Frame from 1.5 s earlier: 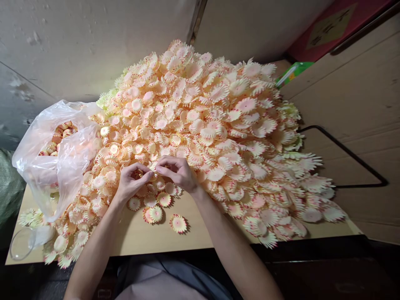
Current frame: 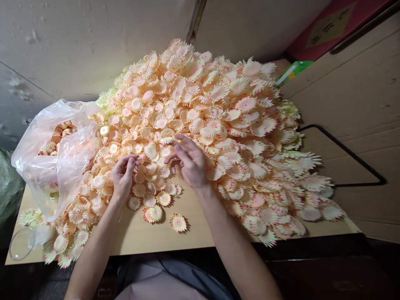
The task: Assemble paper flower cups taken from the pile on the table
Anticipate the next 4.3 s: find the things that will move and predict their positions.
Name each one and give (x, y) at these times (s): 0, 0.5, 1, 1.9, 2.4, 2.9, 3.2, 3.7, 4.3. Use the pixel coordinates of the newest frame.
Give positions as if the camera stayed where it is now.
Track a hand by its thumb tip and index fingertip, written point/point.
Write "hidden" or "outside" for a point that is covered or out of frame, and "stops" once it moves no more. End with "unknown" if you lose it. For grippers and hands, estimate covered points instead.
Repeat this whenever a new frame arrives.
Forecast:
small stack of paper flower cups: hidden (141, 166) (151, 172) (150, 169) (154, 170) (154, 170) (154, 171) (152, 168) (151, 168)
left hand: (131, 160)/(137, 159) (143, 168)/(140, 150) (157, 185)/(153, 163) (155, 177)/(151, 163) (155, 179)/(154, 162) (156, 180)/(155, 164) (157, 181)/(154, 164) (151, 176)/(151, 163) (154, 176)/(150, 163)
right hand: (175, 149)/(174, 140) (161, 173)/(154, 172) (153, 175)/(153, 177) (157, 166)/(155, 169) (159, 166)/(156, 168) (158, 172)/(155, 174) (158, 172)/(154, 173) (160, 169)/(161, 172) (159, 170)/(157, 173)

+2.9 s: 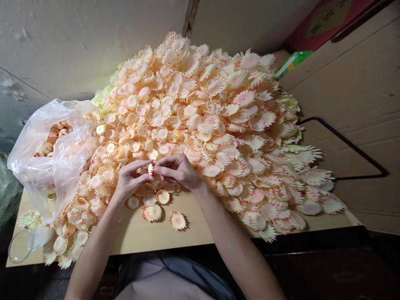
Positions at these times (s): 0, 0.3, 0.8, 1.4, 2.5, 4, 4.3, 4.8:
left hand: (154, 179)/(152, 163) (155, 180)/(152, 163) (149, 175)/(148, 162) (151, 175)/(147, 162) (149, 174)/(148, 163) (151, 176)/(149, 164) (145, 174)/(141, 163) (147, 176)/(144, 164)
right hand: (155, 170)/(153, 172) (155, 170)/(152, 172) (157, 168)/(158, 170) (157, 169)/(154, 171) (156, 172)/(154, 173) (156, 171)/(155, 172) (159, 169)/(160, 170) (160, 165)/(161, 166)

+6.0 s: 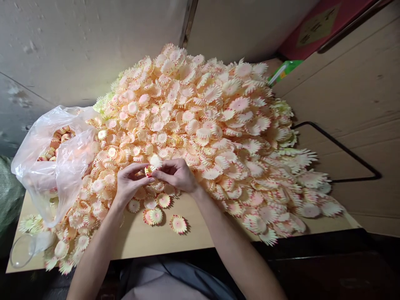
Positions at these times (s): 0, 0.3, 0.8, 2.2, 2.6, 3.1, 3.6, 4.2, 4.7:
left hand: (154, 182)/(148, 167) (153, 182)/(148, 167) (155, 181)/(149, 167) (150, 173)/(147, 160) (152, 175)/(150, 162) (152, 176)/(150, 162) (152, 176)/(151, 163) (147, 172)/(145, 161) (144, 173)/(141, 164)
right hand: (153, 176)/(156, 176) (155, 167)/(158, 174) (157, 162)/(159, 170) (155, 168)/(155, 165) (154, 170)/(155, 167) (155, 171)/(156, 168) (154, 172)/(156, 168) (160, 161)/(162, 163) (159, 160)/(149, 161)

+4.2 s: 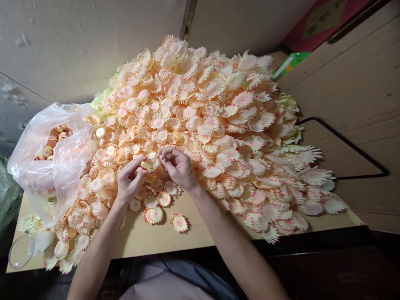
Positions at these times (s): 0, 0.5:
right hand: (160, 159)/(162, 161) (159, 158)/(149, 159)

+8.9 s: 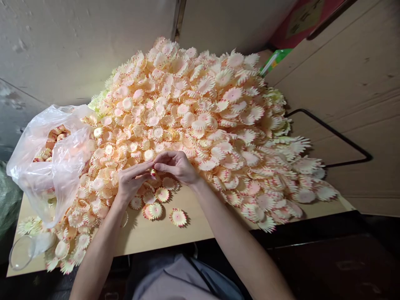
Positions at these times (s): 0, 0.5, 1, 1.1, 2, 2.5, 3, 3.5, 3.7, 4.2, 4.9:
small stack of paper flower cups: (152, 171) (151, 171) (145, 165) (141, 163) (151, 166) (151, 166) (151, 165) (154, 165) (155, 165) (152, 164) (152, 167)
left hand: (153, 177)/(153, 164) (154, 178)/(151, 162) (145, 169)/(142, 159) (141, 167)/(138, 157) (150, 173)/(145, 163) (149, 168)/(146, 162) (152, 173)/(146, 154) (153, 169)/(154, 162) (154, 170)/(156, 163) (154, 171)/(147, 157) (155, 174)/(150, 161)
right hand: (155, 168)/(155, 163) (155, 170)/(156, 163) (159, 161)/(168, 159) (163, 156)/(174, 156) (159, 154)/(166, 154) (160, 155)/(159, 162) (156, 158)/(157, 148) (160, 155)/(153, 152) (161, 155)/(153, 151) (165, 148)/(164, 148) (154, 170)/(156, 162)

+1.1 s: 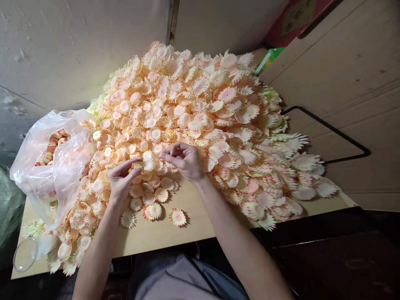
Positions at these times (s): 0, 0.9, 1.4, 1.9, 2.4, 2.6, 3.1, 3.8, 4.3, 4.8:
small stack of paper flower cups: (140, 165) (149, 168) (150, 168) (150, 166) (153, 166) (153, 166) (151, 166) stops
left hand: (140, 168)/(137, 159) (149, 174)/(144, 165) (148, 170)/(145, 164) (151, 174)/(145, 156) (151, 170)/(153, 164) (153, 171)/(155, 164) (153, 172)/(146, 158) (154, 175)/(149, 162) (153, 174)/(150, 163) (151, 171)/(151, 163)
right hand: (161, 157)/(172, 157) (157, 156)/(164, 155) (158, 157)/(157, 163) (155, 159)/(156, 150) (158, 156)/(151, 154) (159, 156)/(151, 153) (163, 150)/(162, 149) (152, 171)/(154, 164) stops

